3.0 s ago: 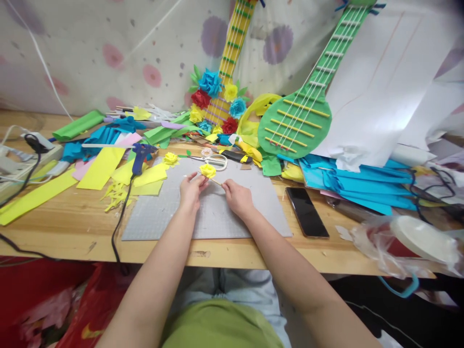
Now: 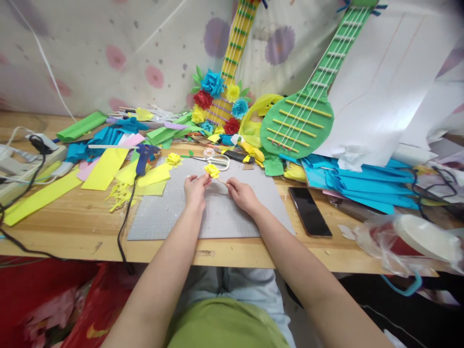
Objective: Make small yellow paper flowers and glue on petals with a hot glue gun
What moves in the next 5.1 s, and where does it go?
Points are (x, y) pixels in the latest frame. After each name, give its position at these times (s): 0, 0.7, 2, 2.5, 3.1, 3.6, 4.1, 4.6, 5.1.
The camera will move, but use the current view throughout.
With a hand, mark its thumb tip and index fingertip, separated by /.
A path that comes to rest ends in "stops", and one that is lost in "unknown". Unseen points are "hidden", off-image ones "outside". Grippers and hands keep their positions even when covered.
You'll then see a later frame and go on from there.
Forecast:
small yellow paper flower: (212, 171) (211, 173) (215, 169) (214, 170) (210, 175) (210, 175) (201, 172) (189, 168) (216, 174)
thin wooden stick: (222, 182) (221, 185) (225, 181) (224, 182) (222, 185) (222, 186) (224, 182) (238, 173) (241, 173)
left hand: (207, 174)/(195, 175) (205, 174)/(193, 175) (210, 175)/(200, 173) (208, 169)/(205, 171) (208, 175)/(203, 173) (209, 175)/(203, 173) (199, 173)/(197, 170) (188, 169)/(185, 166) (209, 178)/(215, 165)
right hand: (227, 185)/(226, 189) (225, 188)/(224, 189) (229, 185)/(228, 186) (228, 186)/(229, 185) (225, 189)/(226, 188) (225, 188)/(226, 189) (230, 185)/(230, 185) (245, 179)/(244, 179) (247, 179)/(247, 180)

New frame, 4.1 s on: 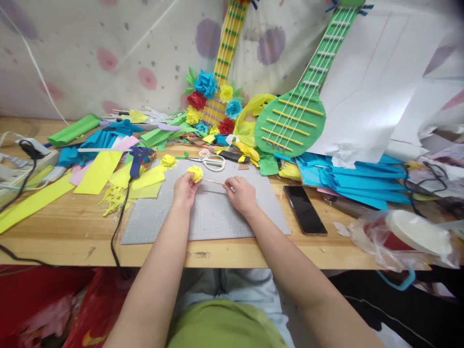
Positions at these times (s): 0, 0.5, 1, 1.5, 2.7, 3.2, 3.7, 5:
small yellow paper flower: (195, 174) (183, 170) (211, 175) (215, 175) (208, 182) stops
thin wooden stick: (219, 183) (233, 174) (237, 174) (237, 174) (237, 174) (237, 178) stops
folded yellow paper strip: (148, 179) (148, 179) (148, 179) (148, 179) (148, 179) (148, 179) (154, 174) (156, 173)
left hand: (194, 174)/(192, 172) (182, 171)/(179, 168) (203, 179)/(210, 166) (207, 179)/(215, 166) (199, 187)/(196, 170) (182, 178)/(177, 168) (151, 180)/(152, 172) (148, 180)/(151, 174)
right hand: (225, 186)/(225, 186) (240, 179)/(239, 179) stops

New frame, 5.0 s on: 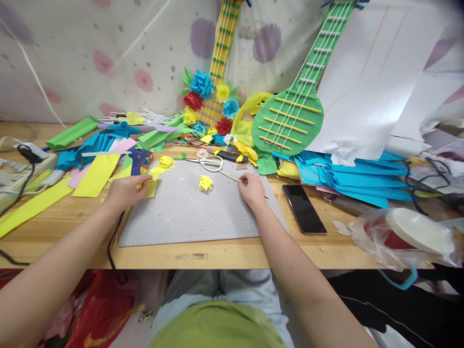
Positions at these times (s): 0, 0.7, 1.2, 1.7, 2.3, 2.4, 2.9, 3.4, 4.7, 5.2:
thin wooden stick: (233, 179) (233, 178) (232, 178) (233, 179) (233, 180) (233, 179) (233, 179) (260, 195) stops
blue hot glue gun: (138, 158) (138, 158) (138, 158) (138, 158) (138, 158) (133, 158) (126, 147) (232, 162) (242, 172) (240, 173)
small stack of yellow paper petals: hidden hidden (154, 162) (186, 179) stops
folded yellow paper strip: (153, 175) (152, 181) (141, 185) stops
left hand: (146, 182)/(149, 176) (160, 173)/(154, 168) (160, 172)/(155, 170) (187, 182)/(184, 177) (136, 171)/(118, 170) (139, 170)/(124, 171) (138, 163)/(134, 163) (223, 176)/(219, 170) (185, 183)/(182, 182) (184, 185)/(180, 185)
right hand: (241, 182)/(240, 181) (242, 182)/(241, 181) (243, 182)/(241, 181) (242, 182)/(240, 181) (240, 183)/(239, 182) (241, 183)/(240, 182) (240, 180)/(241, 176) (225, 173)/(219, 168) (234, 179)/(233, 178) (234, 179)/(233, 178)

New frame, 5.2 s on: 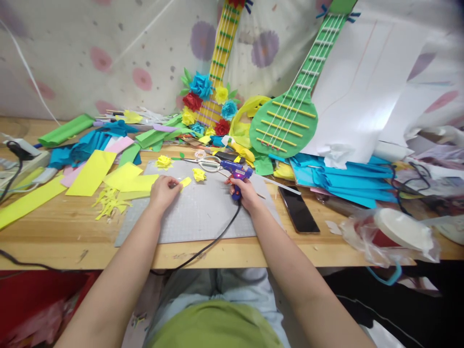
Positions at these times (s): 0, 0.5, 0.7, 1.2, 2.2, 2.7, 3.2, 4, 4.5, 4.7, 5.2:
blue hot glue gun: (239, 173) (236, 174) (234, 176) (222, 181) stops
single yellow paper petal: (178, 183) (171, 175) (177, 175) (189, 179) (194, 181) stops
left hand: (181, 185)/(178, 185) (173, 174)/(169, 173) (182, 175)/(177, 174) (196, 181)/(191, 177) (199, 184)/(192, 182) stops
right hand: (232, 179)/(231, 179) (230, 180)/(229, 179) (226, 181)/(225, 183) (217, 188)/(217, 188) (215, 190)/(214, 187) stops

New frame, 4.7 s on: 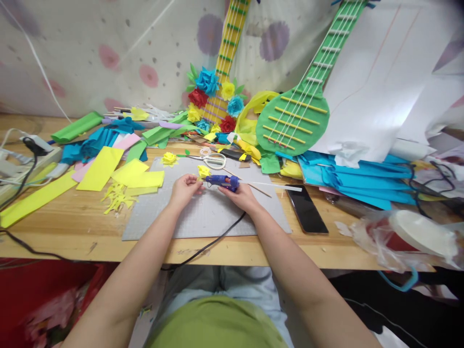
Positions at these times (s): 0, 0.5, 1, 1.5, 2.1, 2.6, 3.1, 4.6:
blue hot glue gun: (225, 182) (225, 181) (225, 180) (226, 181) (224, 181) (226, 179) (226, 179) (244, 170)
single yellow paper petal: (201, 179) (201, 179) (202, 179) (200, 179) (201, 180) (201, 178) (203, 179) (205, 164)
left hand: (206, 182)/(198, 180) (206, 182)/(199, 180) (207, 183)/(200, 181) (205, 181)/(198, 179) (206, 182)/(200, 180) (206, 182)/(199, 180) (206, 182)/(201, 180) (200, 165)/(203, 169)
right hand: (219, 188)/(220, 186) (219, 188)/(220, 185) (219, 186)/(220, 184) (220, 187)/(221, 187) (219, 188)/(219, 185) (220, 186)/(220, 182) (221, 184)/(221, 184) (235, 171)/(234, 182)

